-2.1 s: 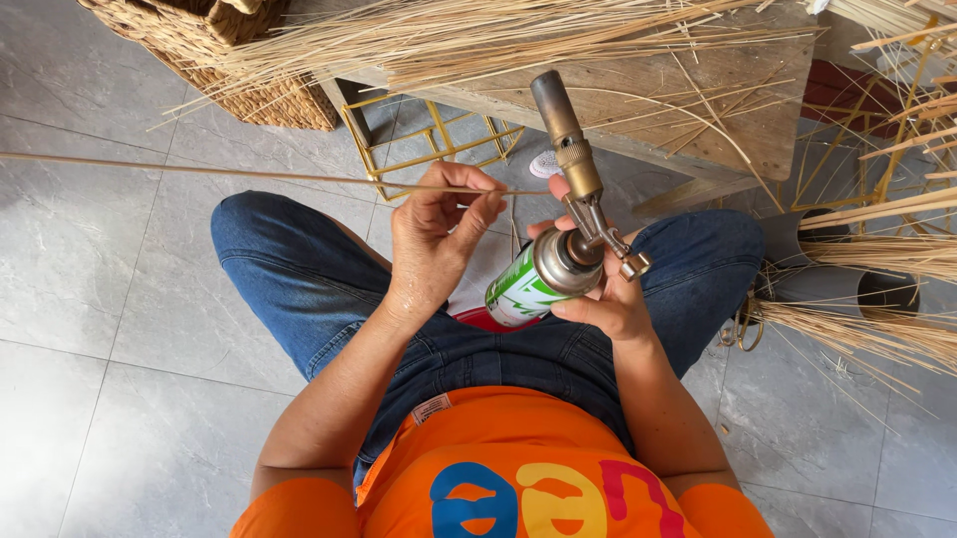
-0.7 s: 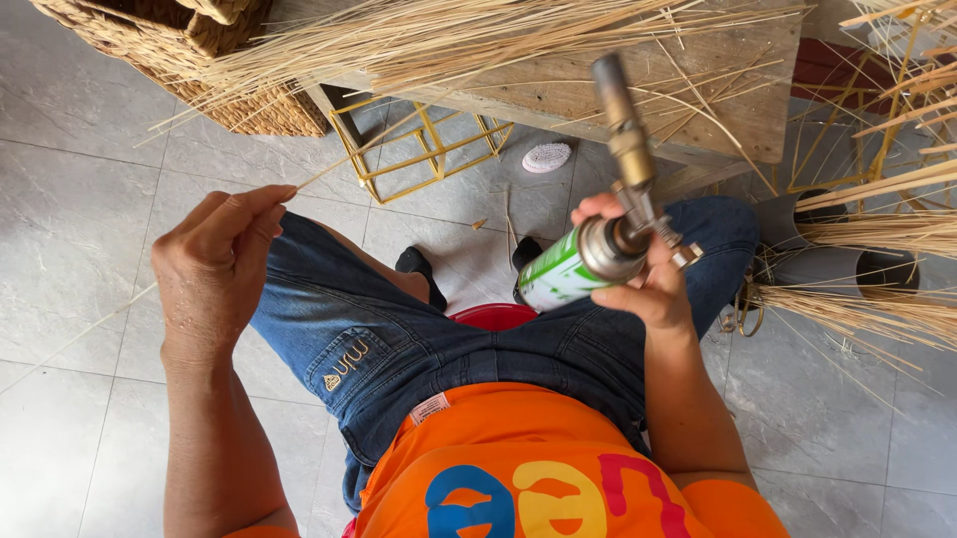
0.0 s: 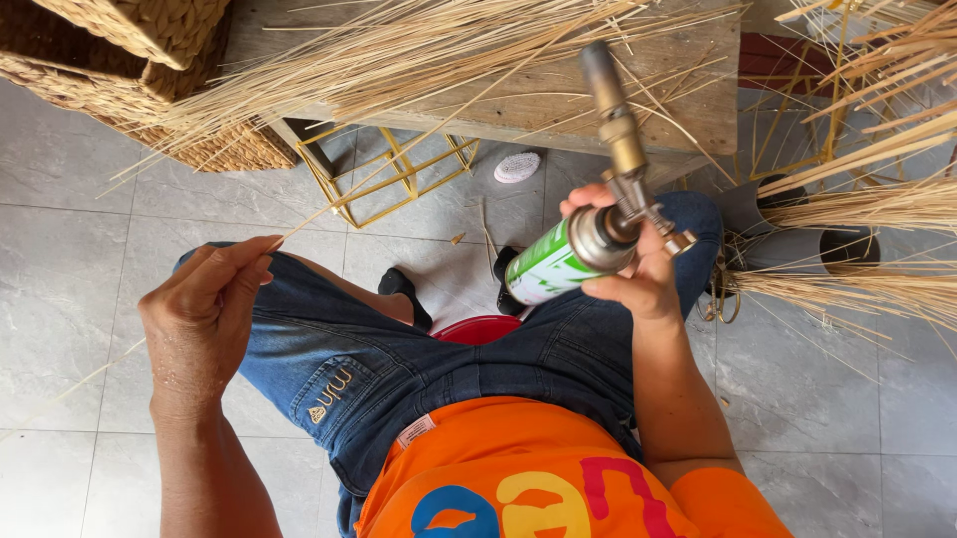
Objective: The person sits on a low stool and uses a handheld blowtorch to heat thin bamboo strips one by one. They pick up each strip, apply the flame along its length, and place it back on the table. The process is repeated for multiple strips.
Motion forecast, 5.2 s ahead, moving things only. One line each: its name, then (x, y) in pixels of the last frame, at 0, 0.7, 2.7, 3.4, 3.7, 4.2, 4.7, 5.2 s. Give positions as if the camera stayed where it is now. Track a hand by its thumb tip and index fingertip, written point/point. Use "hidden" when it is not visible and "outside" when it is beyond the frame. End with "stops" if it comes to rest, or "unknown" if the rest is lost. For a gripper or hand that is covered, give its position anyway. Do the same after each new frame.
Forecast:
blowtorch with green gas canister: (604, 236) (531, 299) (488, 273) (510, 254) (522, 255) (548, 267) (541, 290) (544, 296)
thin bamboo strip: hidden hidden hidden hidden hidden (441, 79) (463, 110) (458, 110)
left hand: (268, 257)/(270, 238) (279, 249)/(281, 229) (434, 22)/(423, 29) (418, 73)/(416, 77) (418, 6)/(415, 9) (391, 150)/(390, 139) (381, 212)/(371, 205) (371, 226)/(360, 219)
right hand: (586, 286)/(596, 203) (539, 344)/(514, 268) (489, 298)/(485, 251) (497, 284)/(509, 231) (507, 285)/(519, 231) (534, 307)/(537, 243) (539, 333)/(524, 263) (546, 337)/(525, 270)

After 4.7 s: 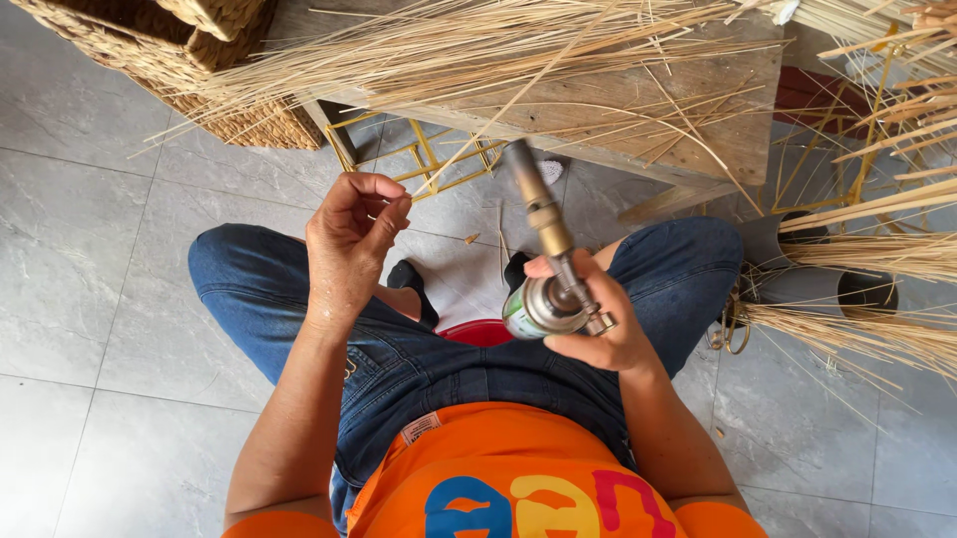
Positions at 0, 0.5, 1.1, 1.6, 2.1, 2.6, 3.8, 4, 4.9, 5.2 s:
blowtorch with green gas canister: (558, 299) (560, 305) (611, 278) (626, 278) (553, 329) (638, 263) (564, 300) (553, 290) (606, 254) (597, 254)
thin bamboo strip: (501, 111) (497, 110) (512, 121) (507, 125) (495, 120) (502, 124) (290, 218) (290, 294) (433, 275) (423, 258)
left hand: (408, 203)/(398, 194) (396, 216)/(386, 208) (392, 226)/(387, 216) (398, 221)/(392, 209) (404, 218)/(396, 208) (402, 227)/(393, 216) (375, 189)/(363, 188) (437, 229)/(427, 225) (380, 330)/(384, 314) (393, 296)/(375, 259)
right hand: (550, 341)/(544, 270) (556, 346)/(544, 277) (593, 326)/(604, 248) (604, 325)/(615, 248) (561, 371)/(536, 300) (610, 312)/(626, 234) (555, 346)/(554, 268) (545, 339)/(545, 259) (586, 304)/(599, 223) (581, 306)/(591, 224)

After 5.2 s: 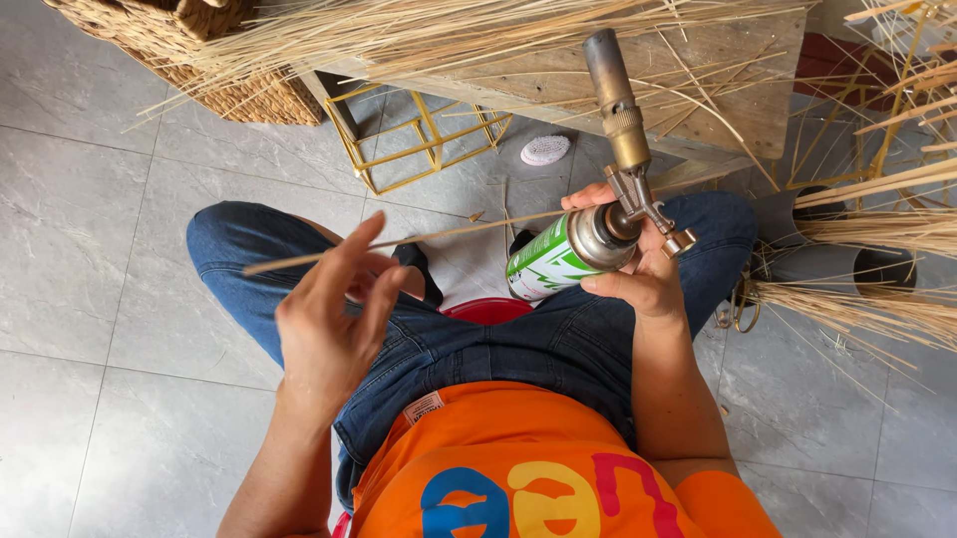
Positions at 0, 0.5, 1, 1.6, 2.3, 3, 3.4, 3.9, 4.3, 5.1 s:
blowtorch with green gas canister: (606, 232) (622, 241) (575, 286) (571, 280) (712, 211) (697, 213) (676, 202) (685, 201) (623, 233) (626, 243)
thin bamboo strip: (426, 236) (352, 205) (347, 194) (376, 181) hidden hidden hidden hidden hidden hidden
thin bamboo strip: hidden hidden hidden hidden hidden hidden hidden outside (478, 47) (532, 70)
left hand: (395, 274)/(376, 237) (330, 218)/(333, 212) (324, 212)/(328, 207) (340, 200)/(345, 196) (496, 129)/(494, 132) (491, 57)/(492, 51) (456, 54)/(452, 57) (446, 6)/outside (421, 128)/(422, 116) (403, 196)/(401, 183)
right hand: (588, 285)/(599, 200) (599, 293)/(617, 206) (574, 333)/(561, 258) (566, 322)/(560, 247) (662, 233)/(728, 181) (648, 239)/(705, 187) (635, 230)/(685, 176) (644, 228)/(695, 175) (596, 272)/(623, 206) (603, 294)/(622, 214)

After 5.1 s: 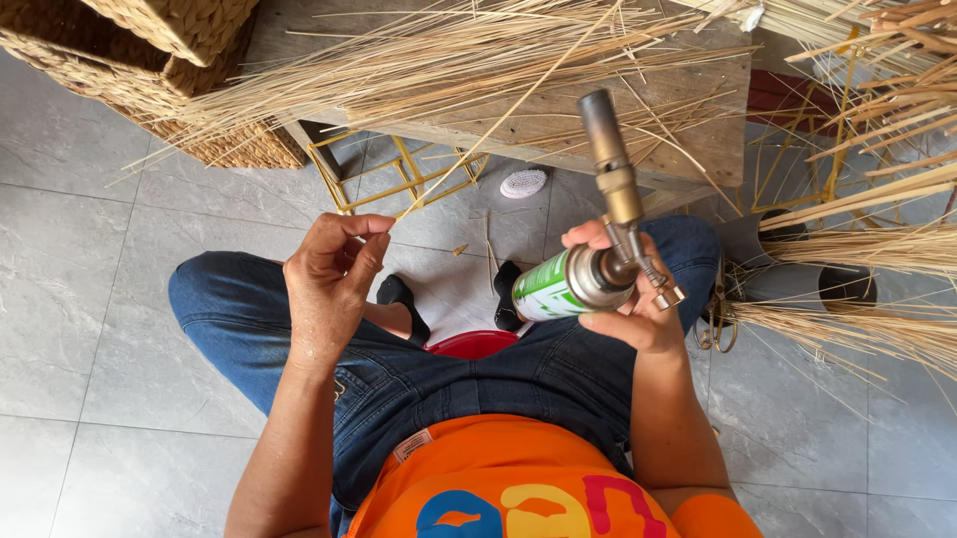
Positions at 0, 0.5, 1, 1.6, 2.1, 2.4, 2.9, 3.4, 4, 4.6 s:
blowtorch with green gas canister: (603, 273) (611, 269) (580, 300) (638, 251) (566, 310) (564, 307) (644, 254) (537, 290) (541, 278) (598, 263)
thin bamboo strip: (504, 117) (506, 121) (505, 122) (506, 124) (492, 126) (489, 126) (428, 139) (200, 180) (261, 300) (422, 199)
left hand: (386, 237)/(384, 225) (381, 244)/(377, 234) (379, 244)/(376, 236) (377, 249)/(374, 238) (382, 241)/(380, 230) (382, 243)/(380, 233) (375, 243)/(378, 229) (449, 251)/(445, 241) (345, 265)/(394, 262) (375, 291)/(381, 262)
right hand: (584, 323)/(597, 246) (593, 316)/(608, 236) (577, 347)/(567, 270) (616, 301)/(632, 219) (575, 355)/(552, 286) (573, 353)/(550, 283) (623, 300)/(639, 221) (536, 347)/(524, 264) (527, 323)/(528, 246) (578, 312)/(596, 229)

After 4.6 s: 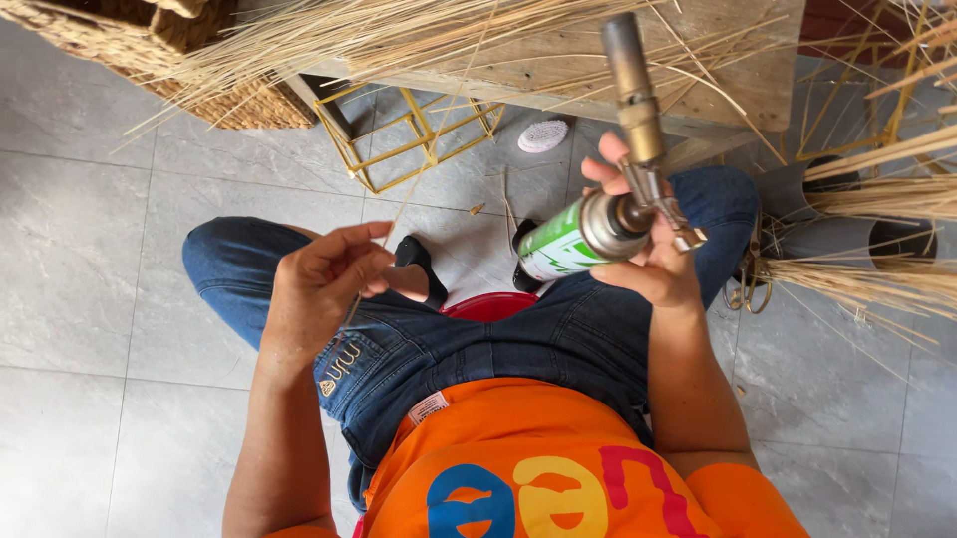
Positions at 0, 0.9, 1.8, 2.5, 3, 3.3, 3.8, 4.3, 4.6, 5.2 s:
blowtorch with green gas canister: (618, 223) (611, 224) (649, 207) (671, 187) (671, 192) (669, 195) (660, 194) (654, 197) (655, 198) (644, 193)
thin bamboo strip: (428, 157) (466, 122) (485, 108) (477, 100) hidden hidden hidden hidden hidden hidden
left hand: (383, 256)/(388, 226) (378, 246)/(380, 223) (374, 250)/(377, 227) (374, 239)/(375, 217) (469, 145)/(473, 132) (565, 81)/(570, 72) (659, 322)/(693, 312) (455, 467)/(524, 506) (492, 48)/(474, 56) (457, 35)/(457, 40)
right hand: (595, 275)/(616, 185) (600, 280)/(597, 195) (631, 266)/(639, 174) (636, 234)/(676, 152) (632, 227)/(679, 163) (629, 227)/(677, 168) (625, 229)/(669, 170) (619, 230)/(659, 169) (621, 233)/(663, 171) (613, 230)/(651, 168)

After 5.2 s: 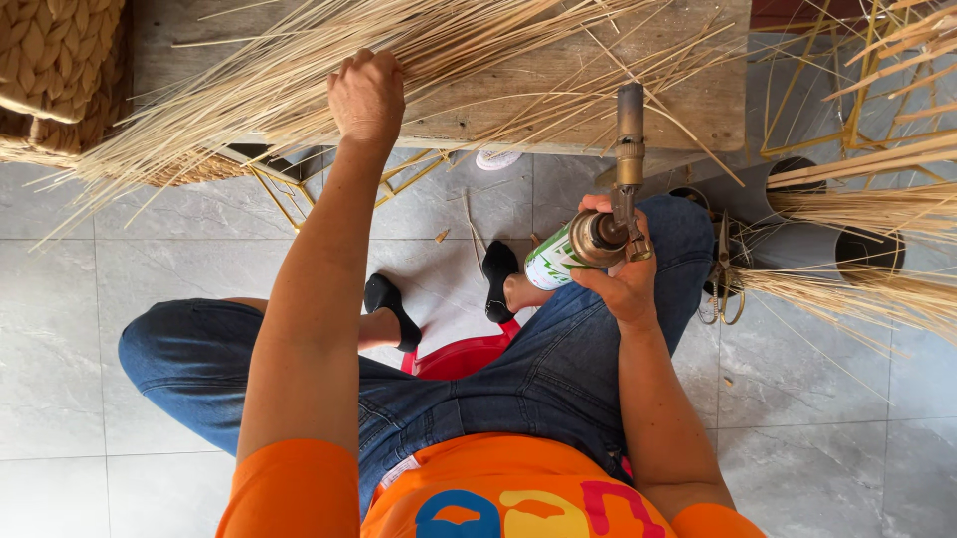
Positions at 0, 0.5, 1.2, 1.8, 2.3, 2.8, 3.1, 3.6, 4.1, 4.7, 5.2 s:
blowtorch with green gas canister: (600, 235) (599, 232) (558, 270) (548, 303) (643, 247) (666, 237) (569, 304) (500, 358) (533, 333) (600, 277) (524, 326)
wider bamboo strip: hidden hidden (350, 141) (382, 171) (402, 170) (392, 179) (387, 179) (367, 192) (385, 191) (330, 183) (151, 290)
left hand: (391, 67)/(391, 74) (358, 38)/(357, 47) (253, 241)/(248, 238) (251, 299)/(245, 290) (246, 309)/(238, 301) (242, 317)/(235, 307) (258, 300)/(249, 288) (276, 287)/(266, 274) (279, 296)/(271, 283) (274, 296)/(266, 281) (364, 284)/(358, 283)
right hand: (573, 273)/(603, 209) (572, 269)/(601, 206) (544, 314)/(550, 239) (543, 351)/(537, 272) (614, 296)/(645, 207) (630, 288)/(665, 200) (562, 353)/(557, 275) (519, 399)/(478, 335) (535, 377)/(516, 305) (577, 324)/(591, 241) (518, 374)/(507, 290)

